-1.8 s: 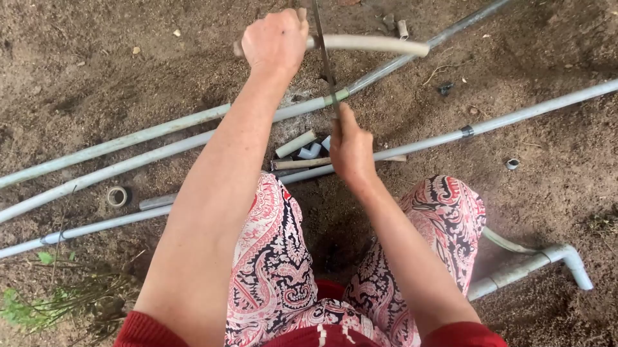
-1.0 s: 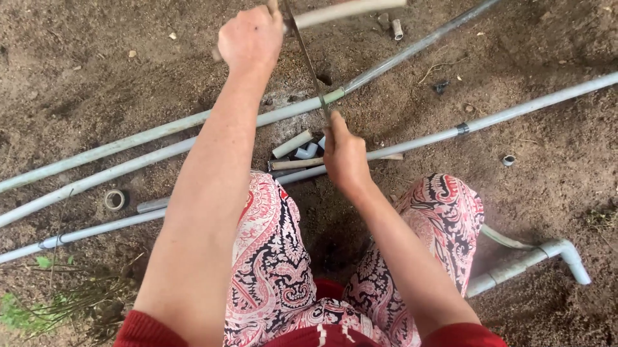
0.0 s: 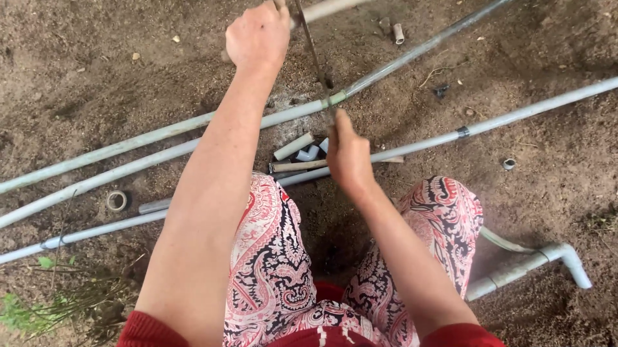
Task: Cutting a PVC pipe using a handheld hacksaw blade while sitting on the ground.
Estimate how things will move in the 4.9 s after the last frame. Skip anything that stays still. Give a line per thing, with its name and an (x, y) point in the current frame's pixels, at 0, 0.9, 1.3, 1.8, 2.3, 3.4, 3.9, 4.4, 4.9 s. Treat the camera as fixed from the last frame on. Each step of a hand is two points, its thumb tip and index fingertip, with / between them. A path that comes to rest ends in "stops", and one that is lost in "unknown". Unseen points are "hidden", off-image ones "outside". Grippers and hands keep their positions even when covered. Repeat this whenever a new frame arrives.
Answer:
short curved beige PVC pipe: (311, 13) (315, 13) (316, 27) (329, 34) (341, 50) (295, 93) (308, 95) (310, 99) (314, 102)
hacksaw blade: (316, 58) (314, 55) (312, 60) (325, 60) (332, 61) (303, 105) (298, 111) (292, 96) (296, 106)
left hand: (279, 4)/(269, 27) (282, 3)/(278, 28) (279, 2)/(273, 34) (302, 10)/(290, 37) (311, 38)/(294, 44) (283, 111)/(273, 101) (296, 117)/(282, 102) (293, 115)/(286, 108) (295, 120)/(288, 112)
right hand: (335, 124)/(331, 118) (335, 119)/(331, 105) (332, 132)/(330, 114) (339, 125)/(336, 114) (341, 121)/(340, 111) (317, 138)/(321, 133) (311, 148)/(313, 139) (311, 132)/(311, 124) (307, 144)/(310, 140)

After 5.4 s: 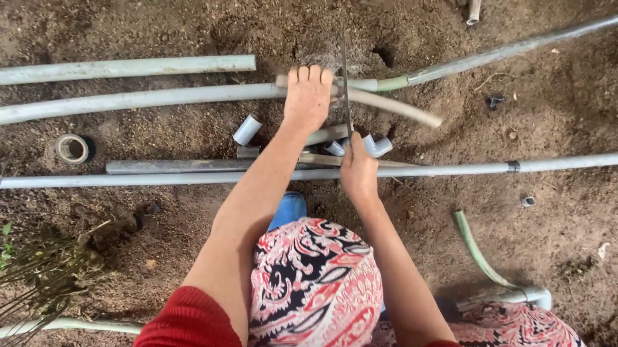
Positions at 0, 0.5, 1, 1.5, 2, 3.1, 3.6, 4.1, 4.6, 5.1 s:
short curved beige PVC pipe: (361, 96) (362, 87) (366, 81) (366, 81) (366, 77) (366, 77) (366, 75) (365, 77) (365, 90) (366, 83)
hacksaw blade: (346, 85) (344, 80) (348, 82) (347, 81) (349, 110) (347, 84) (350, 109) (344, 61) (348, 70) (346, 68)
left hand: (326, 90)/(323, 81) (339, 89)/(323, 82) (342, 91)/(323, 81) (325, 90)/(322, 82) (331, 92)/(322, 80) (322, 90)/(322, 80) (336, 92)/(322, 78) (333, 91)/(323, 78) (329, 89)/(325, 78) (323, 87)/(323, 80)
right hand: (347, 147)/(353, 132) (351, 142)/(358, 123) (351, 139)/(352, 128) (353, 137)/(351, 127) (353, 175)/(358, 159) (351, 138)/(349, 130) (356, 167)/(358, 153) (351, 120)/(356, 105) (350, 130)/(357, 113) (351, 122)/(356, 108)

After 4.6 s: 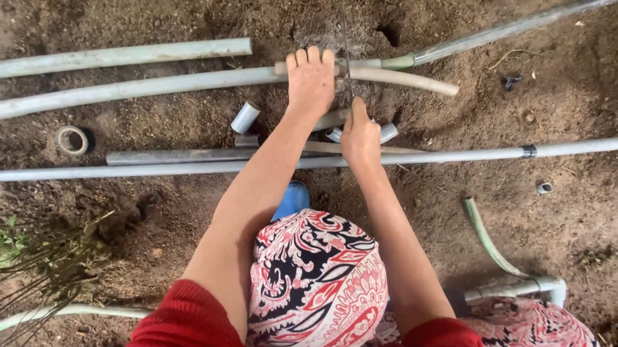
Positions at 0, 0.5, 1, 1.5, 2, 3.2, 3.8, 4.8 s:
short curved beige PVC pipe: (368, 73) (368, 66) (367, 66) (369, 68) (369, 66) (371, 57) (367, 56) (368, 62)
hacksaw blade: (347, 52) (344, 50) (348, 53) (347, 55) (349, 71) (349, 59) (345, 53) (346, 63)
right hand: (351, 117)/(358, 99) (352, 109)/(357, 93) (346, 110)/(345, 99) (351, 113)/(355, 100) (352, 134)/(356, 119) (355, 121)/(359, 107) (352, 118)/(359, 101) (350, 127)/(355, 109)

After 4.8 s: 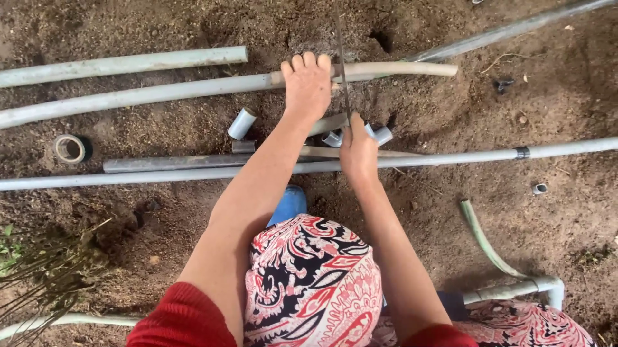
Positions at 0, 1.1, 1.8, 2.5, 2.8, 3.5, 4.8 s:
hacksaw blade: (343, 69) (347, 99) (348, 98) (342, 67) (341, 70) (341, 70) (346, 100)
right hand: (347, 131)/(352, 114) (356, 164)/(360, 144) (356, 166)/(364, 149) (350, 127)/(357, 111) (347, 128)/(355, 112) (348, 133)/(346, 124) (355, 164)/(355, 150)

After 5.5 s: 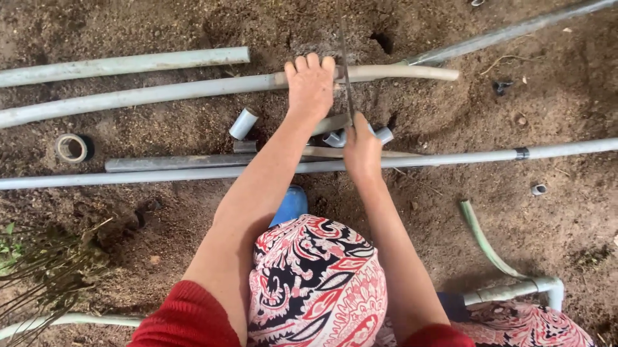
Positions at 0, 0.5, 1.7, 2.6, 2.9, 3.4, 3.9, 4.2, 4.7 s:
short curved beige PVC pipe: (366, 71) (365, 71) (364, 62) (366, 63) (363, 64) (367, 66) (376, 28) (389, 8) outside
hacksaw blade: (346, 67) (344, 72) (350, 97) (344, 69) (344, 75) (349, 98) (356, 75) (366, 74) (436, 42)
left hand: (324, 82)/(323, 71) (322, 78)/(321, 72) (335, 80)/(320, 69) (329, 79)/(322, 68) (330, 79)/(320, 68) (326, 85)/(321, 74) (333, 52)/(321, 33) (333, 28)/(326, 5) outside
right hand: (351, 130)/(353, 118) (351, 134)/(352, 119) (357, 161)/(363, 145) (352, 132)/(354, 119) (352, 137)/(357, 121) (354, 157)/(357, 143) (357, 144)/(361, 123) (363, 151)/(371, 127) (389, 161)/(412, 128)

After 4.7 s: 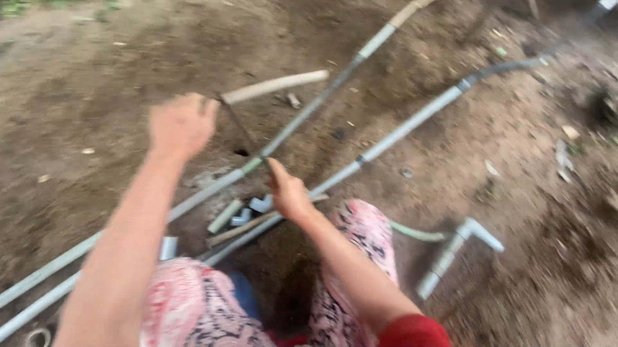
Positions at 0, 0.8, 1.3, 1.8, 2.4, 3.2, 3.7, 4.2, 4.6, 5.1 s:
short curved beige PVC pipe: (241, 94) (239, 92) (241, 86) (239, 86) (250, 98) (226, 94) (201, 85) (220, 93) (213, 91) (223, 93)
hacksaw blade: (241, 127) (251, 127) (237, 123) (237, 120) (235, 109) (229, 126) (214, 120) (229, 128) (223, 128) (227, 125)
left hand: (212, 104)/(197, 110) (211, 99)/(200, 110) (205, 90)/(204, 111) (206, 89)/(203, 109) (221, 94)/(214, 115) (195, 84)/(190, 111) (167, 76)/(164, 104) (185, 90)/(188, 99) (179, 82)/(176, 113) (190, 84)/(188, 110)
right hand: (273, 185)/(270, 163) (276, 177)/(279, 152) (273, 181)/(274, 164) (274, 179)/(275, 161) (262, 156)/(260, 157) (261, 183)/(260, 170) (256, 180)/(253, 169) (263, 177)/(259, 163) (258, 178)/(254, 172) (260, 174)/(255, 167)

